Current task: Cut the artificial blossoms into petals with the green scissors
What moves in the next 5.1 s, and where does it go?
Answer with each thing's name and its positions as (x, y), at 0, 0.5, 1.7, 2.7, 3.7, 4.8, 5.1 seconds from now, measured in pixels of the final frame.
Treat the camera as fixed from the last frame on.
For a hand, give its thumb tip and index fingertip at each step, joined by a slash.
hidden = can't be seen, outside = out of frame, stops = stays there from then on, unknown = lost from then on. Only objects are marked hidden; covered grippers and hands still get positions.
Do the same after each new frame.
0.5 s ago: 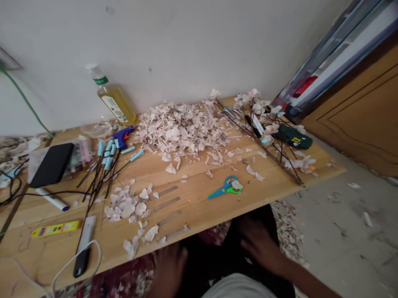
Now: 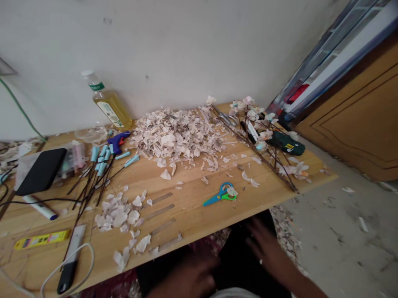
green and blue scissors: (221, 195) (221, 195) (222, 193) (236, 204) (220, 170) (208, 177) (218, 169)
pale pink artificial blossom: hidden hidden (189, 149) (187, 168) (201, 168) (196, 173) (198, 171)
left hand: (215, 285)/(218, 266) (190, 224)/(199, 213) (193, 150)/(193, 145) (188, 167)/(181, 161) (203, 167)/(197, 161) (200, 171)/(194, 168) (197, 169)/(195, 168)
right hand: (253, 246)/(247, 231) (241, 204)/(229, 192) (237, 192)/(228, 188) (251, 208)/(243, 202) (211, 175)/(214, 163) (208, 181)/(206, 178) (214, 177)/(217, 167)

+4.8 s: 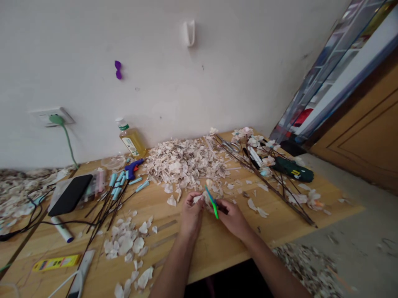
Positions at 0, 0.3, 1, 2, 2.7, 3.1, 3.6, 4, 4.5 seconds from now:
green and blue scissors: (213, 204) (222, 195) (221, 203) (218, 198) (208, 203) stops
pale pink artificial blossom: (200, 199) (202, 197) (210, 205) (201, 198) (192, 199) stops
left hand: (204, 197)/(199, 194) (201, 195)/(200, 194) (214, 207)/(214, 204) (203, 197)/(199, 198) (198, 196)/(194, 195) (203, 197)/(199, 196) (202, 197)/(200, 197) (202, 197)/(201, 198) (202, 197)/(203, 201)
right hand: (212, 208)/(211, 205) (219, 204)/(222, 194) (223, 207)/(221, 199) (220, 207)/(222, 194) (214, 215)/(212, 206) (214, 213)/(213, 205) stops

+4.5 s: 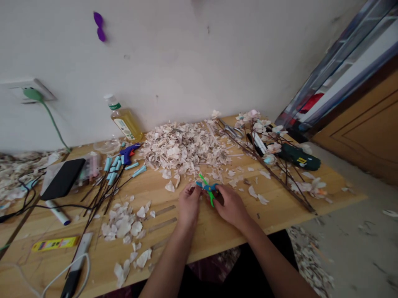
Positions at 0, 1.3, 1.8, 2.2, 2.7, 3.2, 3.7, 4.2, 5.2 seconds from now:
pale pink artificial blossom: (193, 186) (202, 182) (203, 185) (206, 188) (207, 187) (207, 186) (207, 188) (207, 185) (203, 183)

